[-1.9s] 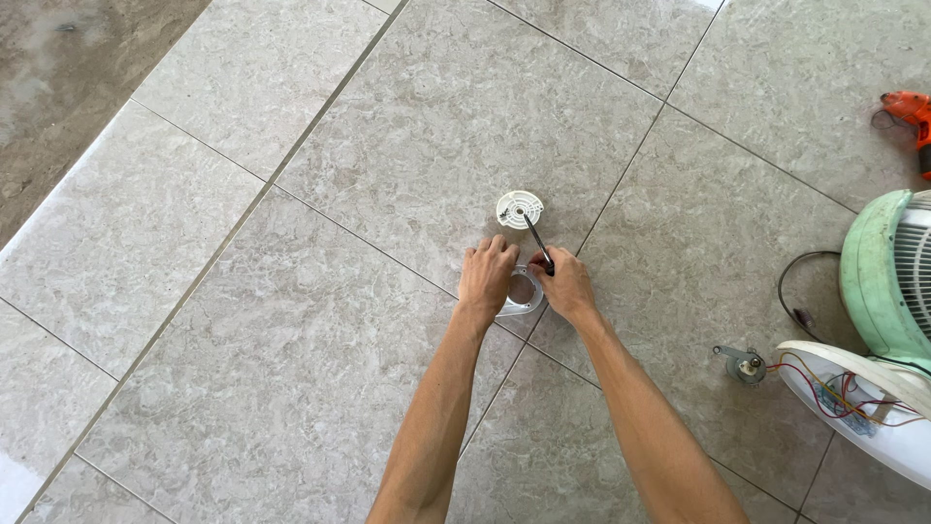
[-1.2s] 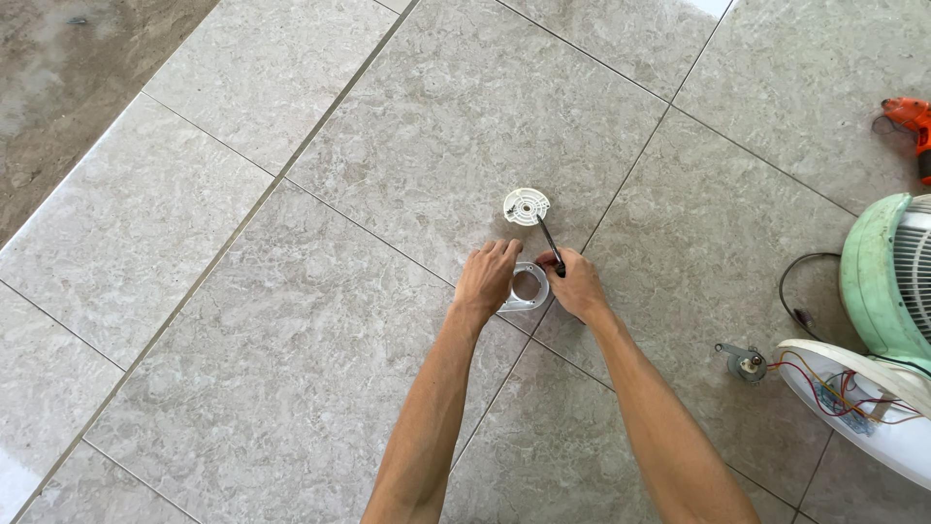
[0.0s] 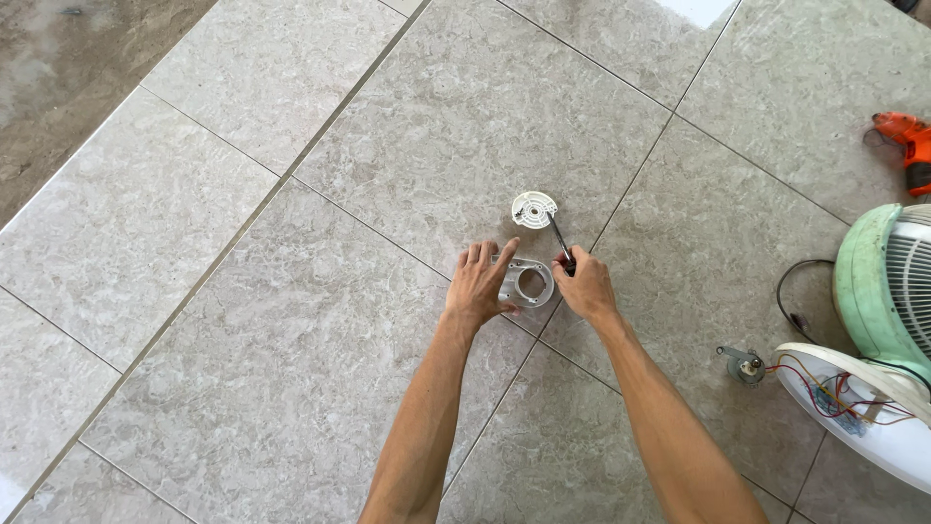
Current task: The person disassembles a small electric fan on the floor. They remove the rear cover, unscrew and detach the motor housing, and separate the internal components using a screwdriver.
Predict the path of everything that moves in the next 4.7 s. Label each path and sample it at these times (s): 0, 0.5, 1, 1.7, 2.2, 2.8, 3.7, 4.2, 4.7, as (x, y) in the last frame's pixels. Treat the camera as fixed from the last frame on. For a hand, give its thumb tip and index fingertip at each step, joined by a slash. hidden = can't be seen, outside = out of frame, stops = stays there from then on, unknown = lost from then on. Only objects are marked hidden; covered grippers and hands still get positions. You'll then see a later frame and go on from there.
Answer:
screwdriver with red and black handle: (569, 258) (530, 258) (588, 285) (729, 376) (850, 471) (832, 470) (835, 443) (829, 430) (839, 435)
green and white electric fan: (887, 320) (887, 320) (887, 320) (887, 320) (887, 320) (887, 320) (865, 328) stops
left hand: (513, 318)/(515, 238) (512, 315)/(508, 243) (529, 312)/(526, 245) (639, 344)/(644, 296) (732, 400)/(740, 363) (754, 436)/(777, 410) (765, 398)/(773, 388) (739, 426)/(774, 404) (764, 413)/(794, 395)
right hand: (555, 265)/(558, 265) (522, 264)/(529, 259) (574, 288)/(583, 290) (715, 374)/(720, 372) (838, 470)/(841, 474) (824, 470)/(824, 466) (825, 435)/(840, 412) (817, 422)/(831, 409) (815, 424)/(818, 415)

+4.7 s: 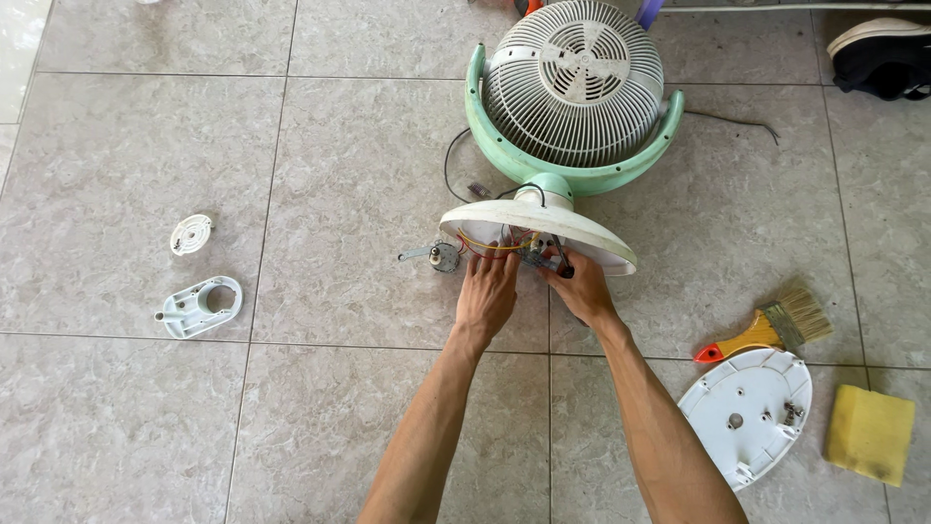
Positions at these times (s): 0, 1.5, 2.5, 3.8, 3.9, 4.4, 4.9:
screwdriver with red and black handle: (564, 266) (619, 261) (638, 266) (680, 194) (684, 199) (617, 286) (593, 300)
green and white electric fan: (560, 157) (572, 165) (552, 195) (569, 167) (568, 170) (551, 176) (545, 171)
left hand: (505, 285)/(512, 255) (530, 249)/(517, 217) (533, 250)/(520, 238) (577, 181)/(543, 193) (572, 185)/(543, 196) (560, 205)/(547, 189) (556, 208)/(554, 196)
right hand: (539, 269)/(544, 259) (603, 254)/(608, 235) (616, 263)/(616, 255) (663, 194)/(661, 189) (657, 191)/(662, 182) (614, 270)/(612, 278) (594, 256)/(576, 275)

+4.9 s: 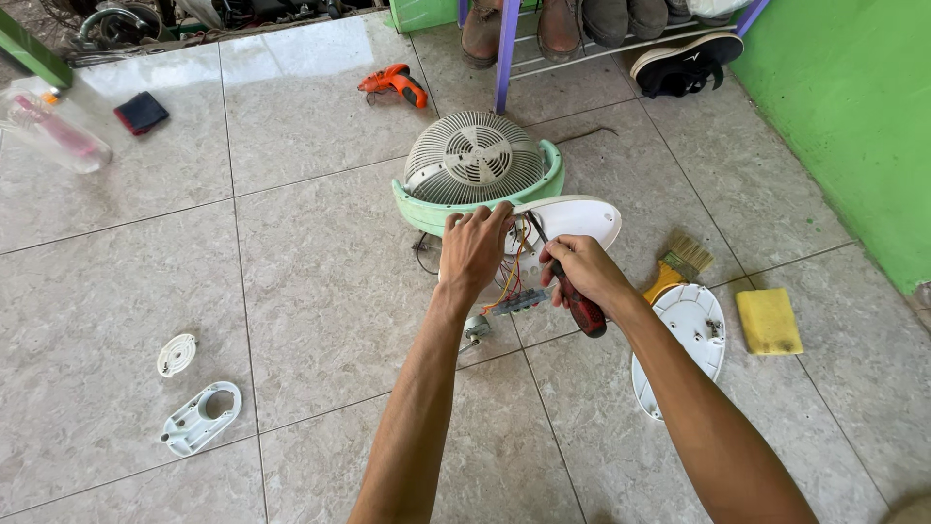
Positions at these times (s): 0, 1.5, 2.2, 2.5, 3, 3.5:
screwdriver with red and black handle: (561, 278) (560, 271) (570, 265) (567, 272) (568, 256) (570, 253)
right hand: (551, 244)/(543, 264) (541, 236)/(532, 252) (550, 236)/(545, 254) (546, 236)/(547, 256) (547, 238)/(560, 251) (553, 240)/(555, 252)

